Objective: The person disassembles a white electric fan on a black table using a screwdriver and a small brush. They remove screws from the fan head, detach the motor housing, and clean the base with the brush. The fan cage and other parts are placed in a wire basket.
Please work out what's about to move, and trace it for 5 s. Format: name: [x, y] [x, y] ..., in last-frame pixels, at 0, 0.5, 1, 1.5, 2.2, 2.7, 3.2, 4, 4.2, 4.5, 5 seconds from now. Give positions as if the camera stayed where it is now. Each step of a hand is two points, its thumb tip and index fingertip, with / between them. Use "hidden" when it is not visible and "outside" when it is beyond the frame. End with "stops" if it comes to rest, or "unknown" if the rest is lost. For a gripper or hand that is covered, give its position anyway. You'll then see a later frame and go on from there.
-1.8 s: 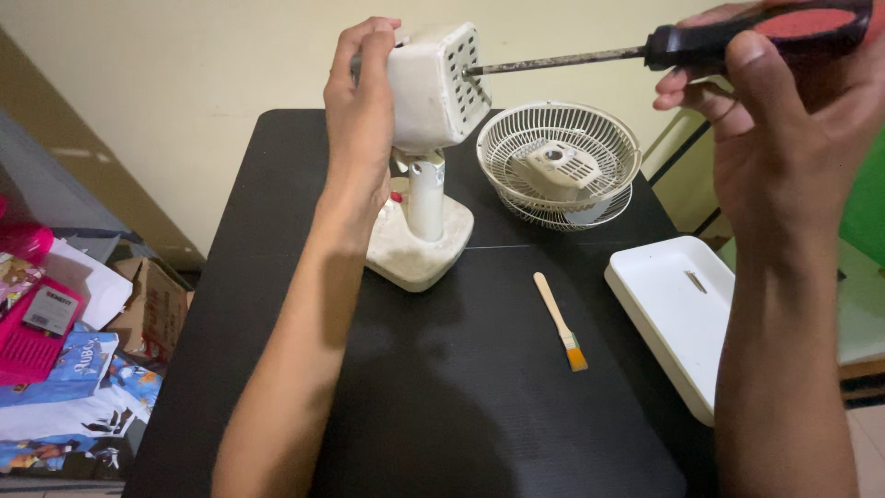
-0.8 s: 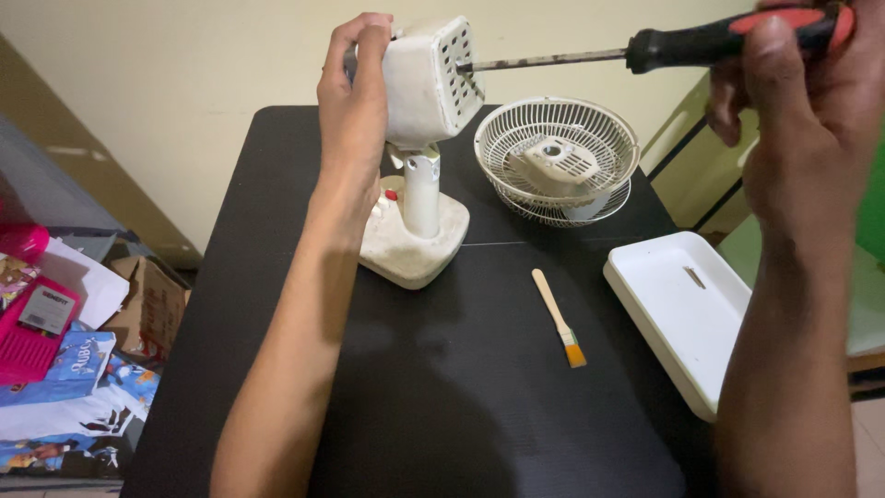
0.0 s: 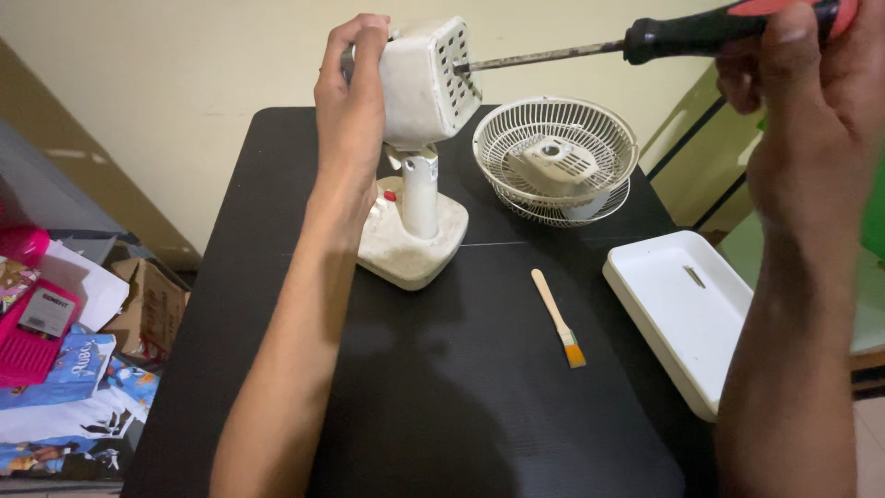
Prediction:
left hand: [374, 35]/[385, 26] [373, 35]/[383, 25] [374, 35]/[385, 27] [376, 37]/[384, 28] [377, 36]/[386, 27] [379, 33]/[388, 25] [373, 33]/[384, 25] [374, 36]/[386, 24] [374, 33]/[385, 24] [374, 35]/[384, 26] [386, 51]/[386, 21]
right hand: [790, 36]/[755, 52] [792, 39]/[761, 34] [789, 42]/[749, 58] [803, 64]/[770, 54] [769, 33]/[749, 47] [802, 38]/[754, 53] [779, 58]/[745, 61] [797, 59]/[749, 60] [797, 64]/[751, 62] [796, 67]/[754, 60] [781, 67]/[752, 56]

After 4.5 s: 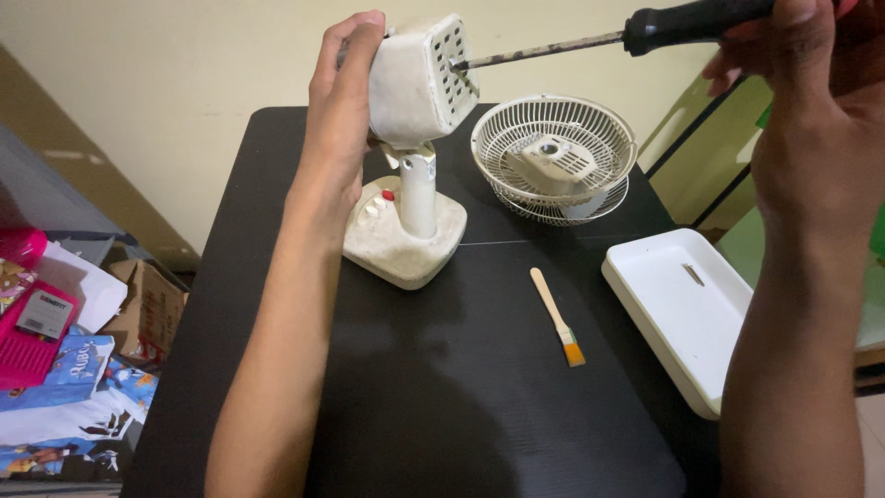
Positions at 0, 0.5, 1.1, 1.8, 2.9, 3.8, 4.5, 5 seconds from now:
black and red screwdriver: [646, 32] [639, 36] [655, 60] [673, 67] [600, 32] [605, 6] outside [602, 10]
white electric fan body: [411, 144] [409, 144] [412, 150] [413, 158] [392, 157] stops
left hand: [368, 33]/[379, 24] [380, 49]/[380, 19] [363, 72]/[385, 18] [436, 152]/[374, 3] [421, 158]/[350, 57] [417, 161]/[346, 58] [395, 108]/[350, 59] [384, 103]/[345, 48]
right hand: [793, 61]/[750, 55] [778, 61]/[749, 50] [738, 77]/[759, 42] [747, 79]/[782, 35] [690, 14]/outside outside outside outside

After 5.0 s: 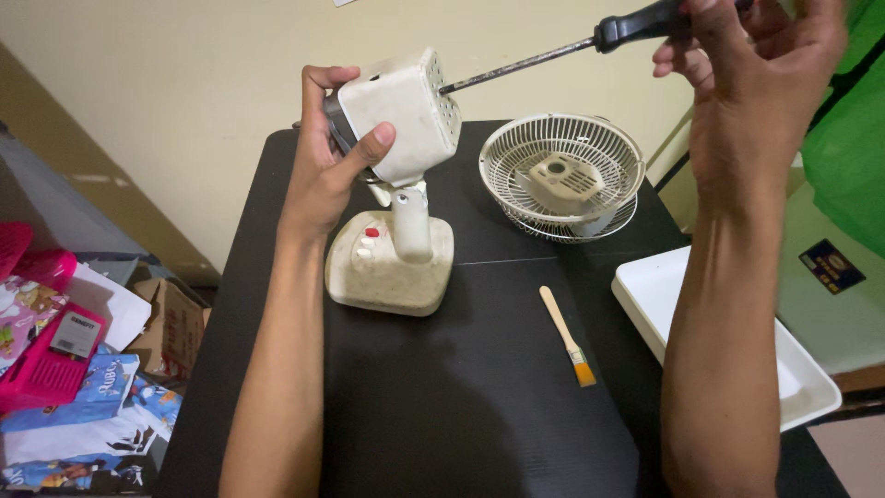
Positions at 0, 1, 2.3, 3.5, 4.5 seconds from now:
black and red screwdriver: [604, 37] [610, 36] [619, 35] [621, 44] [657, 13]
right hand: outside outside/[715, 11] outside/[727, 13] [783, 6]/[746, 22] outside

